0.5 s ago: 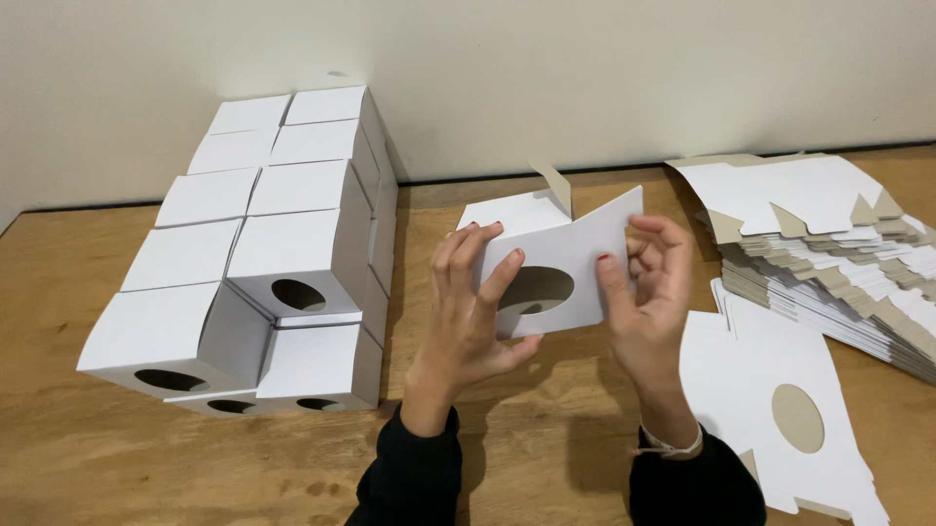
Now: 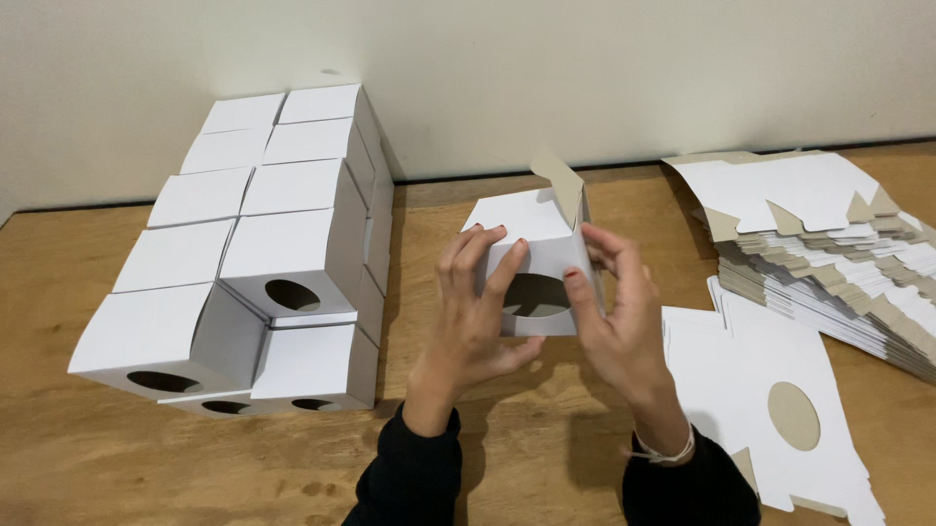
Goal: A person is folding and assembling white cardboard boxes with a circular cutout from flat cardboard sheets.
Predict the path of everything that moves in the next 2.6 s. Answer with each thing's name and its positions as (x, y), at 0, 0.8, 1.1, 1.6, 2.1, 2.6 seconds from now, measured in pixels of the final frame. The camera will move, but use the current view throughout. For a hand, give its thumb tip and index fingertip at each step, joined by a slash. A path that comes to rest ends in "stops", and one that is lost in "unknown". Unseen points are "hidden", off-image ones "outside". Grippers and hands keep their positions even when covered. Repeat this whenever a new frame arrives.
white cardboard box with round cutout: (529, 266) (550, 287) (544, 284) (531, 280) (491, 260) (474, 254)
left hand: (540, 337)/(531, 250) (539, 368)/(565, 265) (545, 361)/(555, 258) (551, 358)/(532, 245) (516, 330)/(468, 221) (509, 330)/(443, 215)
right hand: (575, 280)/(585, 237) (602, 259)/(574, 280) (583, 263)/(550, 284) (579, 272)/(557, 300) (538, 284)/(548, 329) (535, 293)/(534, 314)

